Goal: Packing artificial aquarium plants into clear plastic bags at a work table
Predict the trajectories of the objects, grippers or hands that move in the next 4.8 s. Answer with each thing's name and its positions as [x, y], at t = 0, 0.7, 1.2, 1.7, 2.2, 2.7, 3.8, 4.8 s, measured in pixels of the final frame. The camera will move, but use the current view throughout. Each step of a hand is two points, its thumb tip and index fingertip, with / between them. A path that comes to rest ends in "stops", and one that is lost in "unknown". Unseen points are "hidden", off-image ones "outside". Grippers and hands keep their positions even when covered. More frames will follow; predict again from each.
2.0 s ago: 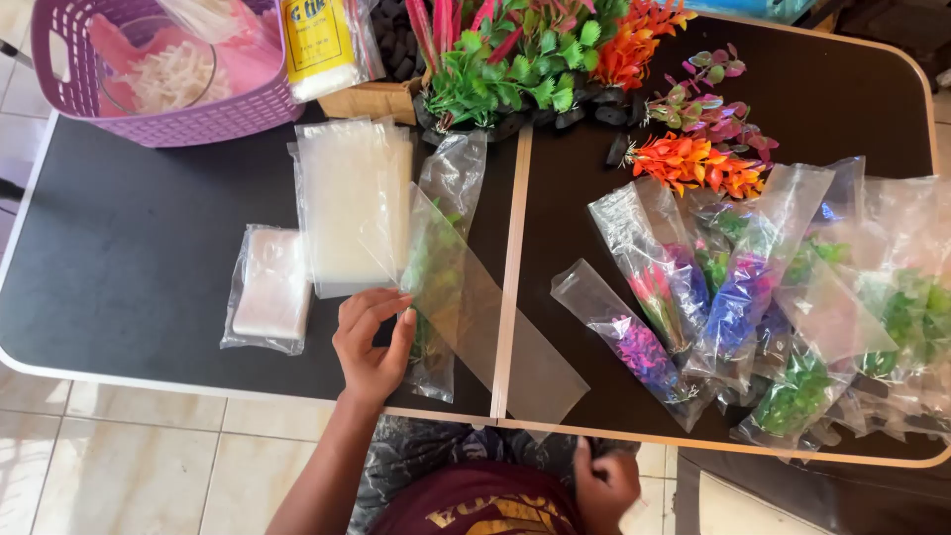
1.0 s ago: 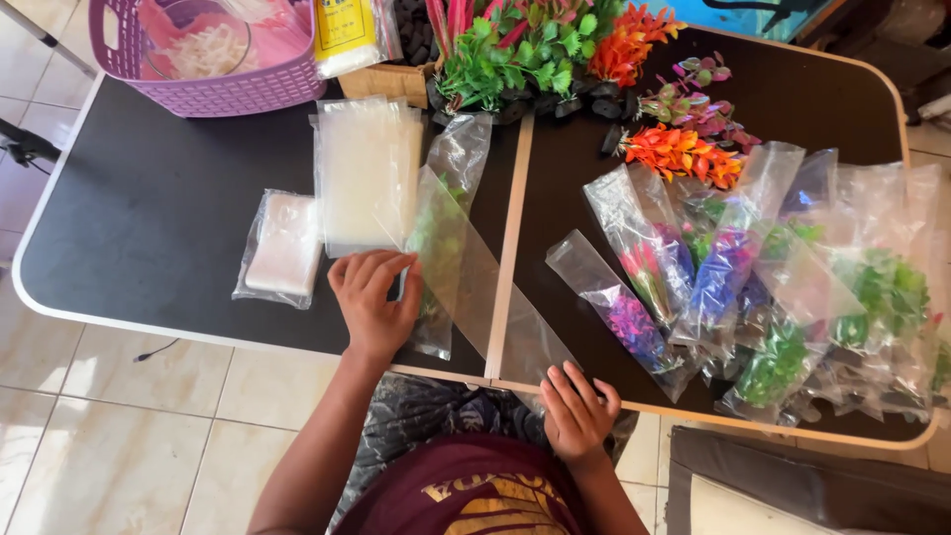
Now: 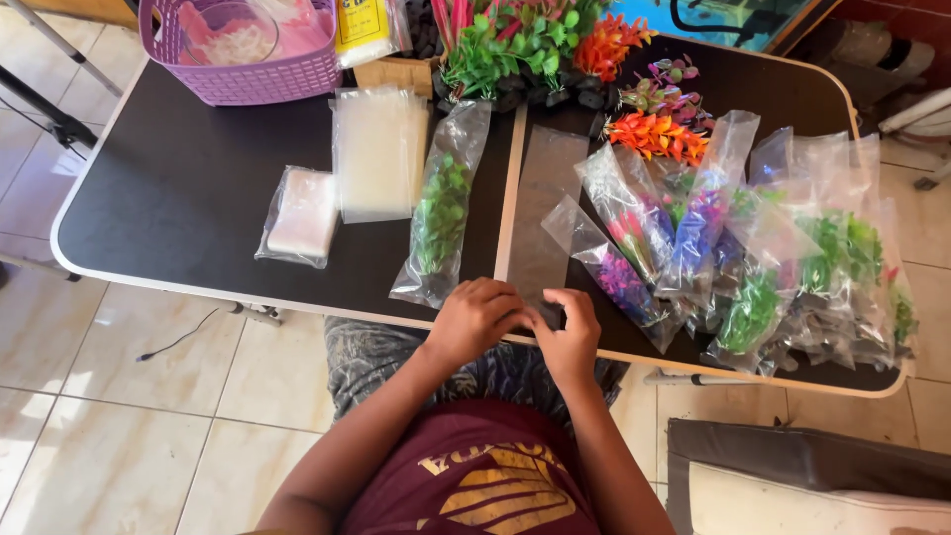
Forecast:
long clear plastic bag: [544, 223] [539, 214] [526, 203] [537, 199] [520, 199] [526, 202] [498, 129] [496, 131]
orange artificial plant: [654, 137] [654, 137] [654, 137] [654, 137] [654, 137] [654, 137] [645, 126] [578, 154]
left hand: [532, 316]/[522, 305] [513, 293]/[509, 291] [508, 293]/[505, 293] [502, 289]/[503, 282] [493, 288]/[500, 284] [480, 283]/[489, 281] [511, 294]/[520, 275] [530, 262]/[504, 206]
right hand: [531, 307]/[546, 293] [511, 310]/[524, 312] [519, 306]/[528, 309] [516, 318]/[516, 301] [512, 306]/[521, 297] [508, 311]/[510, 308] [638, 141]/[656, 107] [574, 165]/[567, 169]

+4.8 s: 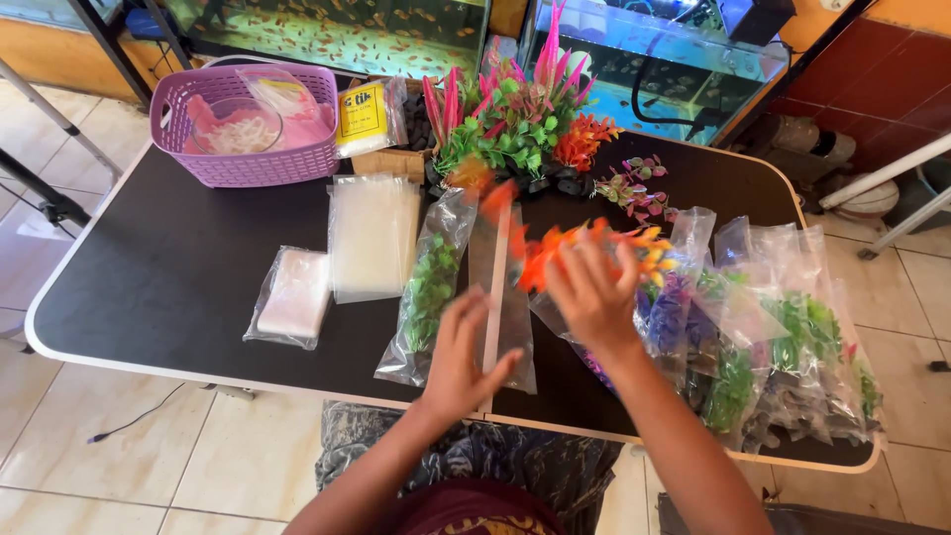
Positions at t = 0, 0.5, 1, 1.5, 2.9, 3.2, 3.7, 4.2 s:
orange artificial plant: [562, 250] [538, 314] [514, 335] [504, 307] [517, 311] [518, 305] [526, 313] [534, 311]
left hand: [520, 351]/[494, 298] [509, 340]/[470, 274] [499, 327]/[424, 279] [492, 337]/[469, 289] [498, 331]/[501, 326] [501, 338]/[505, 341] [522, 347]/[504, 315] [521, 358]/[514, 302]
right hand: [558, 259]/[552, 263] [552, 340]/[572, 318] [555, 306]/[639, 301] [522, 321]/[615, 308] [510, 329]/[571, 293] [520, 327]/[549, 288] [542, 317]/[547, 301] [534, 321]/[543, 303]

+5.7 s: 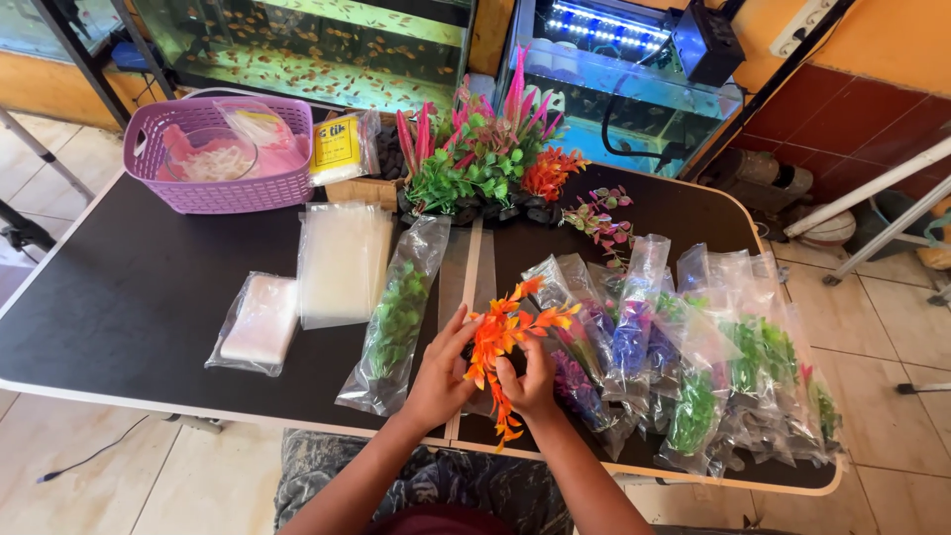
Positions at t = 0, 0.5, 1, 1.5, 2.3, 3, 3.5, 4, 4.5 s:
orange artificial plant: [501, 328] [496, 328] [490, 322] [487, 324] [503, 339] [489, 346] [484, 343] [496, 328] [503, 324]
left hand: [482, 375]/[481, 317] [488, 364]/[469, 319] [484, 375]/[479, 322] [487, 354]/[460, 300] [489, 340]/[503, 328] [485, 342]/[488, 320] [472, 339]/[492, 316] [494, 353]/[502, 325] [473, 434]/[468, 407]
right hand: [501, 355]/[511, 335] [491, 370]/[511, 334] [491, 420]/[504, 334] [502, 431]/[516, 332] [469, 419]/[466, 378] [472, 373]/[484, 342] [492, 350]/[483, 330] [509, 348]/[504, 322] [518, 344]/[507, 326]

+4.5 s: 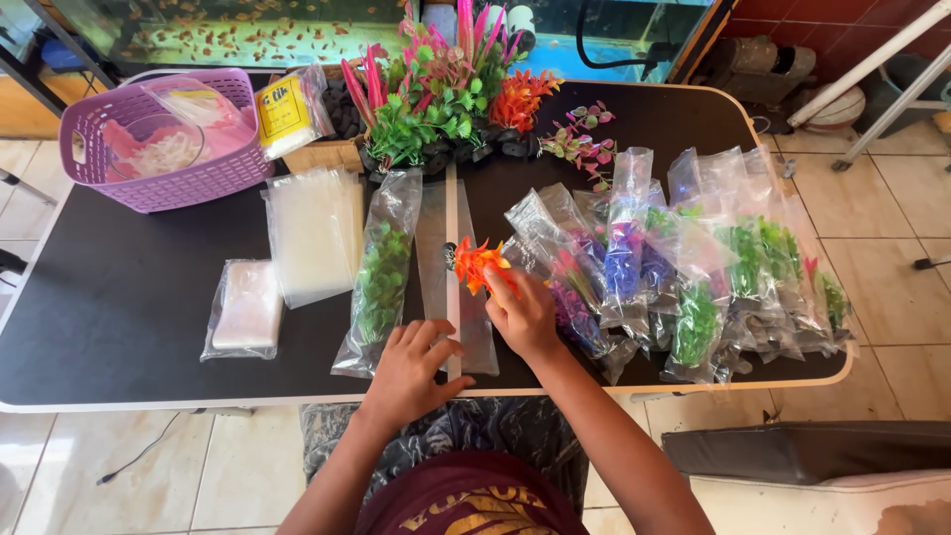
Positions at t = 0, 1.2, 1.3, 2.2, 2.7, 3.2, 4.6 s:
long clear plastic bag: [453, 282] [452, 264] [451, 265] [448, 253] [446, 252] [448, 251] [463, 258]
orange artificial plant: [480, 267] [492, 261] [493, 262] [477, 265] [475, 273] [479, 272] [519, 296]
left hand: [468, 380]/[457, 356] [455, 326]/[456, 320] [454, 326]/[460, 325] [476, 325]/[461, 324] [487, 355]/[468, 350] [468, 336]/[479, 328] [473, 340]/[478, 331]
right hand: [500, 285]/[483, 268] [510, 283]/[504, 265] [509, 282]/[504, 264] [499, 283]/[483, 264] [470, 297]/[480, 255] [481, 290]/[487, 258] [527, 319]/[531, 303]

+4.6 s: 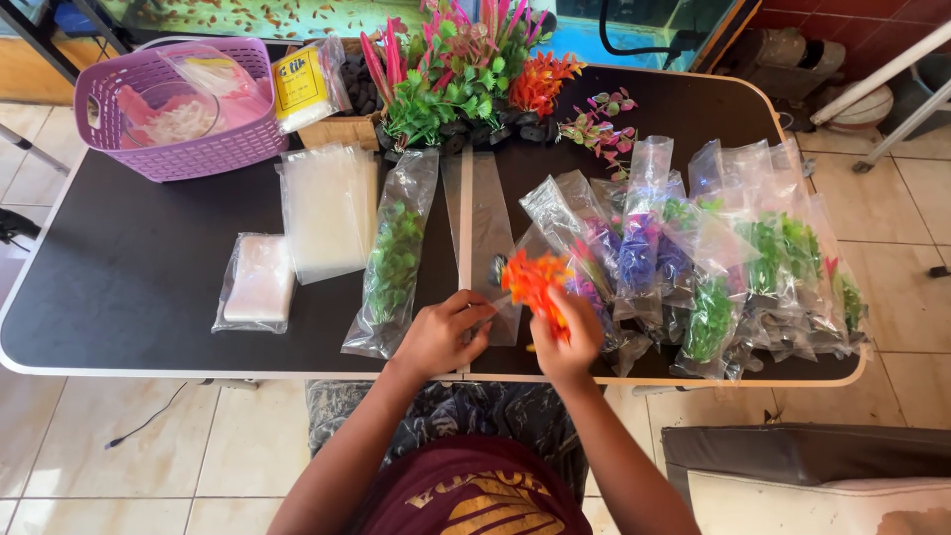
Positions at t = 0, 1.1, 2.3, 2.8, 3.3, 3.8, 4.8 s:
long clear plastic bag: [481, 242] [484, 236] [473, 229] [471, 228] [461, 229] stops
orange artificial plant: [536, 284] [534, 337] [501, 329] [497, 327] [495, 329] [495, 327] [488, 335]
left hand: [488, 326]/[492, 316] [484, 323]/[493, 303] [470, 304]/[479, 282] [480, 301]/[482, 294] [482, 304]/[486, 300] [485, 306]/[481, 293] [480, 298]/[479, 293]
right hand: [543, 307]/[548, 291] [528, 362]/[544, 354] [499, 362]/[505, 347] [501, 361]/[499, 349] [486, 355]/[493, 337] [472, 361]/[509, 297] [499, 348]/[481, 315]

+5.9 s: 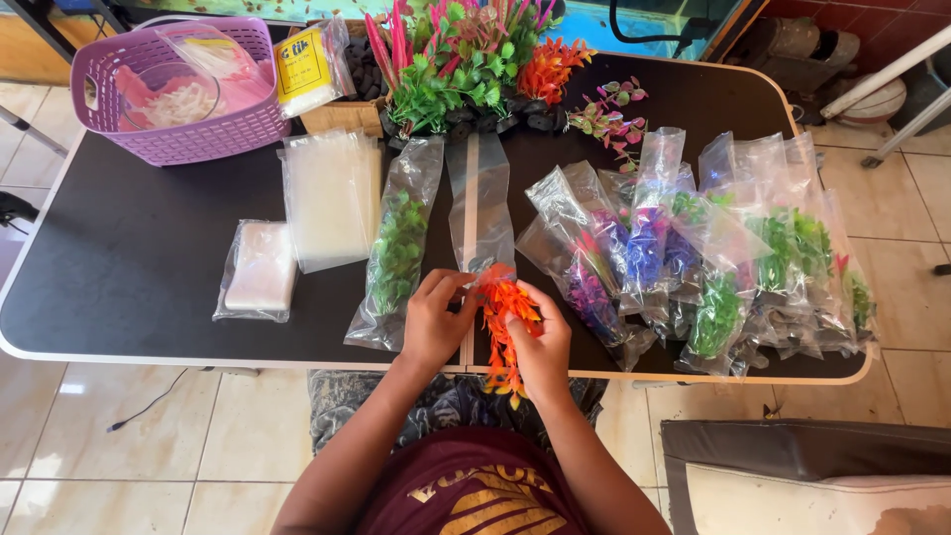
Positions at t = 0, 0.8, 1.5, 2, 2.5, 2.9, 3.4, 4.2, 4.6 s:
long clear plastic bag: [481, 215] [466, 213] [491, 218] [470, 221] [446, 212] [456, 216] [449, 214] [442, 222] [458, 213]
orange artificial plant: [504, 321] [481, 320] [485, 319] [491, 308] [475, 303] [476, 305] [467, 299] [486, 306] [472, 322]
left hand: [472, 291]/[473, 278] [483, 290]/[491, 284] [461, 254]/[496, 281] [478, 270]/[481, 257] [458, 251]/[472, 238] [469, 264]/[481, 248] [463, 258]/[477, 244] [463, 257]/[468, 251] [468, 260]/[471, 255]
right hand: [508, 319]/[516, 284] [481, 322]/[496, 281] [488, 332]/[488, 298] [464, 345]/[522, 292] [461, 332]/[495, 290] [469, 323]/[489, 294] [471, 318]/[471, 288] [489, 303]/[513, 266] [487, 293]/[487, 270]

